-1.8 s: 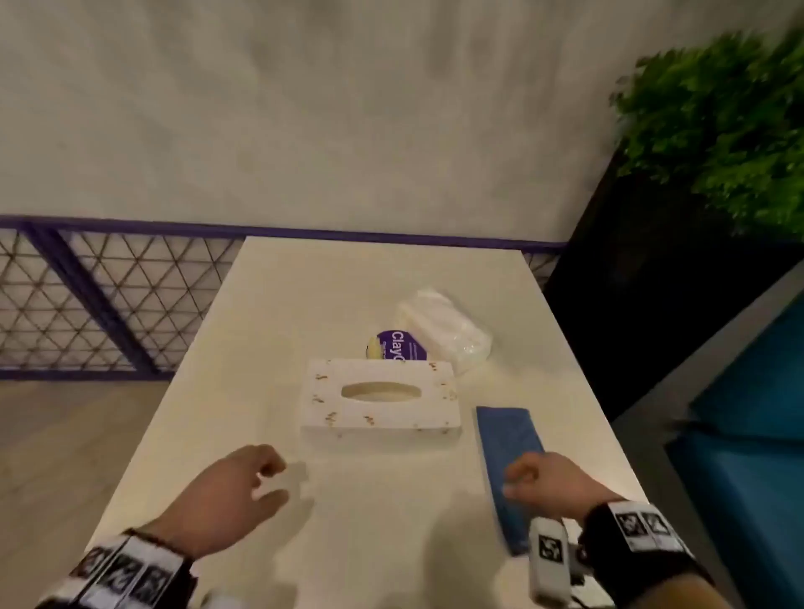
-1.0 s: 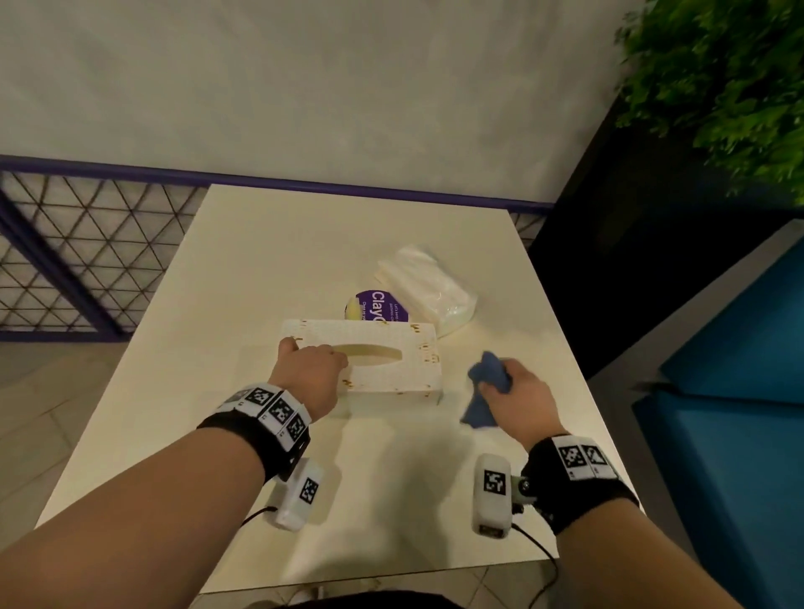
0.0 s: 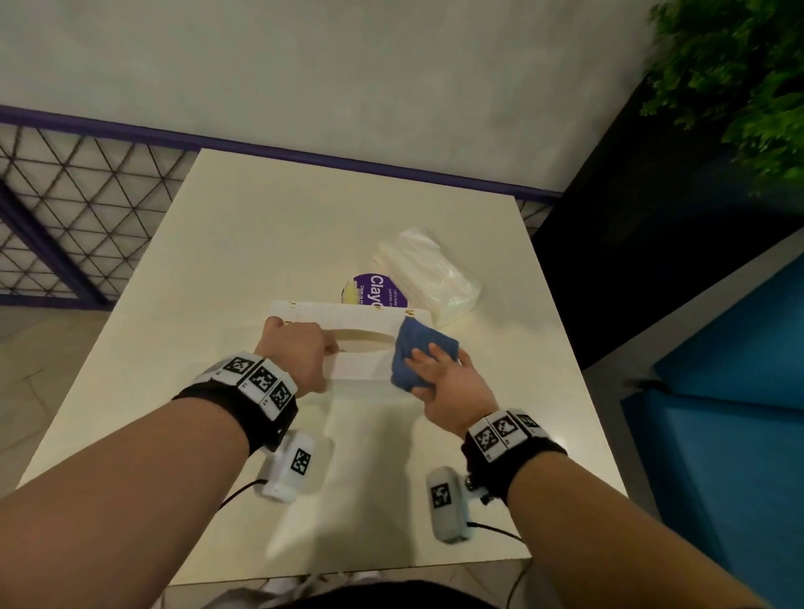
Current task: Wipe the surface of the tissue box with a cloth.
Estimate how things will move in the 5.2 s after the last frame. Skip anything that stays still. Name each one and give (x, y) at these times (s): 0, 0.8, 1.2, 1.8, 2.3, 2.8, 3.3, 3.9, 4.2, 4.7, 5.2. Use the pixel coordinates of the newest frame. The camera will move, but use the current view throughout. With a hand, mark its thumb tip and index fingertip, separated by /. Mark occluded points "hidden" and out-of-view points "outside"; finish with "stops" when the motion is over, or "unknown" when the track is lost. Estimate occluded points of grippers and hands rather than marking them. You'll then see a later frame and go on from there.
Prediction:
white tissue box cover: (353, 348) (359, 364) (340, 347) (342, 346) (345, 338) (362, 356) (368, 351) (368, 344) (364, 362) (369, 394) (375, 358)
blue cloth: (422, 352) (478, 329) (403, 336) (405, 351) (406, 358) (396, 392) (393, 383) (394, 371) (385, 325) (438, 365) (402, 371)
left hand: (326, 380)/(335, 348) (330, 405)/(345, 357) (351, 398)/(360, 369) (353, 399)/(359, 371) (356, 401)/(362, 376) (355, 399)/(367, 369) (372, 419)/(348, 370) (372, 417)/(347, 360) (372, 421)/(343, 349) (334, 435)/(352, 357) (357, 454)/(344, 361)
right hand: (417, 387)/(404, 353) (482, 314)/(476, 322) (388, 354)/(401, 319) (384, 376)/(394, 342) (385, 380)/(400, 346) (405, 408)/(394, 386) (379, 410)/(385, 374) (376, 412)/(386, 364) (375, 349)/(384, 310) (439, 363)/(438, 362) (380, 391)/(402, 356)

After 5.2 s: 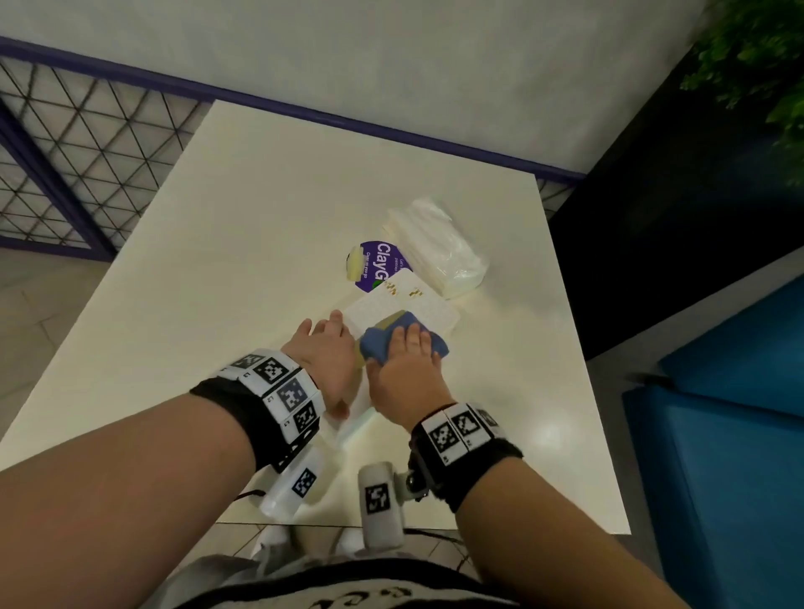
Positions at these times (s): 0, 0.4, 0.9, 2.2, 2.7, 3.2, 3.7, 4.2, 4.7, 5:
white tissue box cover: (374, 321) (368, 342) (379, 348) (369, 354) (360, 353) (370, 354) (346, 368) (367, 354) (380, 353) (382, 352)
blue cloth: (401, 337) (406, 331) (415, 305) (418, 297) (388, 301) (412, 299) (340, 330) (419, 326) (444, 321) (432, 324)
left hand: (349, 415)/(344, 322) (349, 403)/(344, 319) (340, 395)/(344, 320) (319, 399)/(337, 316) (320, 399)/(337, 316) (327, 425)/(295, 322) (332, 413)/(302, 315) (332, 415)/(303, 314) (331, 417)/(303, 317) (330, 419)/(303, 321)
right hand: (377, 355)/(403, 324) (385, 350)/(410, 321) (410, 323)/(438, 297) (400, 317)/(411, 285) (378, 328)/(381, 295) (406, 304)/(413, 286) (345, 328)/(340, 329) (395, 351)/(400, 317) (434, 339)/(442, 308) (414, 340)/(419, 308)

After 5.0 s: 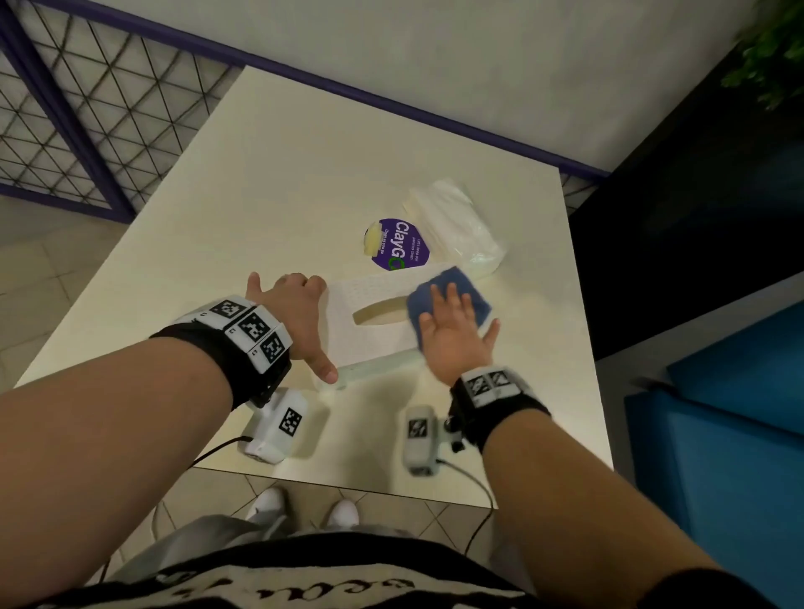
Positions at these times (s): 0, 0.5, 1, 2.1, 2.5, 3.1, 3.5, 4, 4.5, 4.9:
white tissue box cover: (394, 323) (429, 307) (419, 314) (406, 322) (412, 300) (404, 280) (391, 276) (377, 229) (379, 285) (297, 244)
blue cloth: (446, 301) (354, 289) (343, 315) (496, 334) (510, 331) (465, 216) (451, 215) (391, 265) (478, 276) (413, 287)
left hand: (339, 381)/(319, 286) (339, 377)/(316, 284) (338, 377)/(311, 273) (388, 334)/(391, 294) (400, 293)/(415, 277) (395, 250)/(411, 232) (380, 254)/(402, 231) (355, 243)/(376, 217) (351, 290)/(392, 270) (389, 331)/(399, 239)
right hand: (427, 314)/(434, 285) (333, 305)/(335, 273) (324, 348)/(315, 315) (523, 315)/(508, 324) (533, 321)/(521, 308) (441, 225)/(456, 193) (434, 215)/(449, 177) (368, 295)/(389, 239) (460, 232)/(459, 250) (415, 240)/(431, 257)

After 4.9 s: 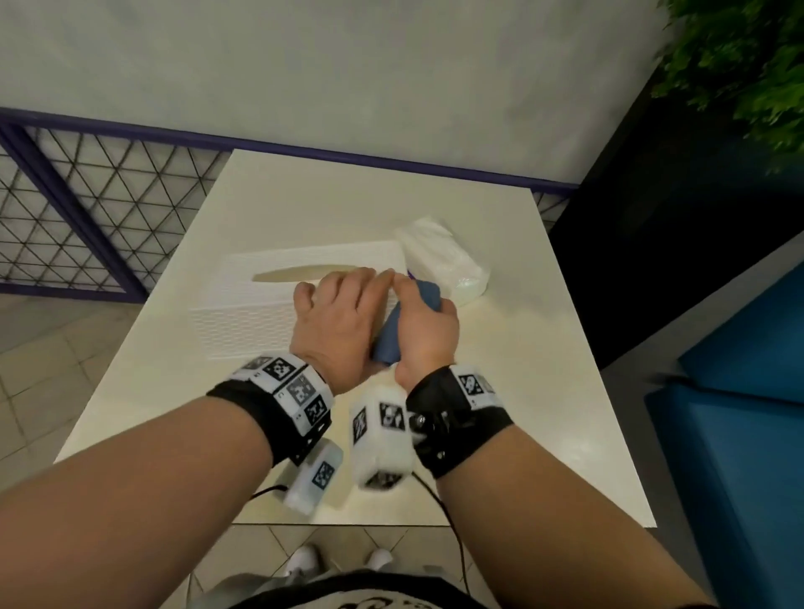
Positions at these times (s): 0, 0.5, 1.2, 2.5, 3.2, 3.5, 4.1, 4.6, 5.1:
white tissue box cover: (291, 299) (357, 287) (371, 306) (330, 288) (343, 311) (404, 297) (401, 291) (339, 325) (265, 324)
blue cloth: (402, 320) (397, 279) (412, 291) (378, 289) (420, 286) (332, 294) (314, 280) (428, 303) (407, 309)
left hand: (386, 364)/(382, 279) (361, 326)/(345, 255) (366, 347)/(366, 257) (313, 329)/(303, 272) (298, 358)/(281, 298) (300, 354)/(283, 296) (307, 309)/(302, 276) (287, 375)/(286, 310) (361, 372)/(363, 284)
right hand: (396, 278)/(415, 291) (400, 248)/(411, 234) (415, 250)/(418, 242) (387, 252)/(392, 265) (402, 282)/(422, 261) (311, 306)/(328, 267) (279, 302)/(295, 257) (403, 268)/(423, 292) (413, 287)/(424, 295)

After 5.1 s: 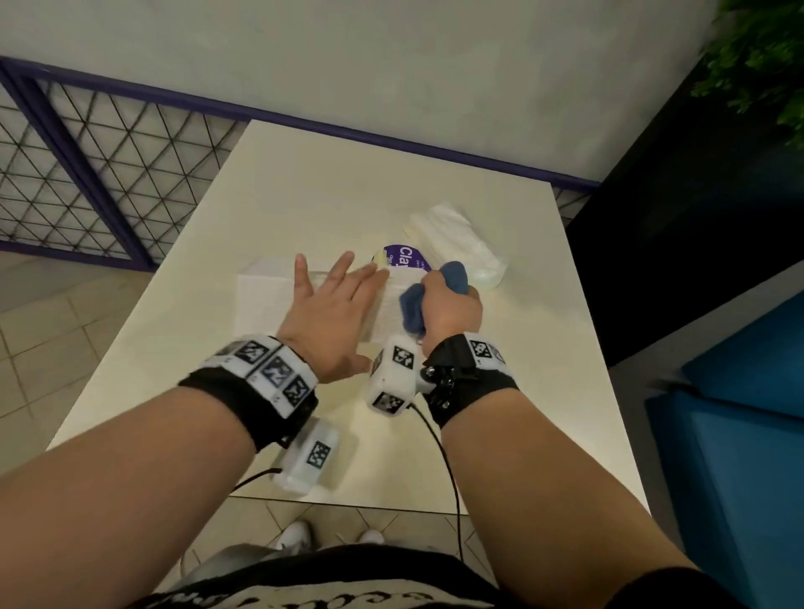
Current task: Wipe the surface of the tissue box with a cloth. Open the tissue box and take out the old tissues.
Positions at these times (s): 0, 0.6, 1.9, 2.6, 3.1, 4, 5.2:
white tissue box cover: (283, 301) (346, 276) (314, 306) (340, 303) (318, 302) (351, 295) hidden
blue cloth: (426, 296) (396, 257) (477, 383) (499, 371) stops
left hand: (376, 357)/(384, 268) (358, 307)/(345, 248) (354, 354)/(374, 305) (346, 369)/(349, 350) (333, 345)/(321, 344) (347, 326)/(345, 296) unknown
right hand: (434, 274)/(443, 283) (371, 255)/(392, 216) (483, 355)/(479, 327) (353, 342)/(366, 265) (332, 329)/(341, 280) (354, 331)/(355, 296) unknown

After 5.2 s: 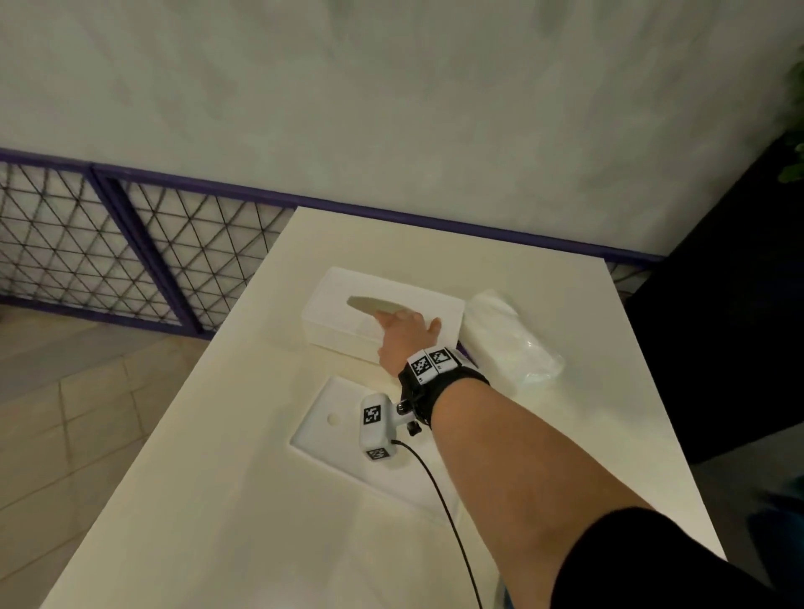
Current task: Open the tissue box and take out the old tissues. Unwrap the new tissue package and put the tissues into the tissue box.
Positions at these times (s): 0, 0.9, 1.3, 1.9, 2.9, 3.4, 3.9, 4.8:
plastic-wrapped tissue pack: (510, 340) (457, 376) (420, 400) (255, 520) (246, 517) (247, 517) (243, 515) (236, 516)

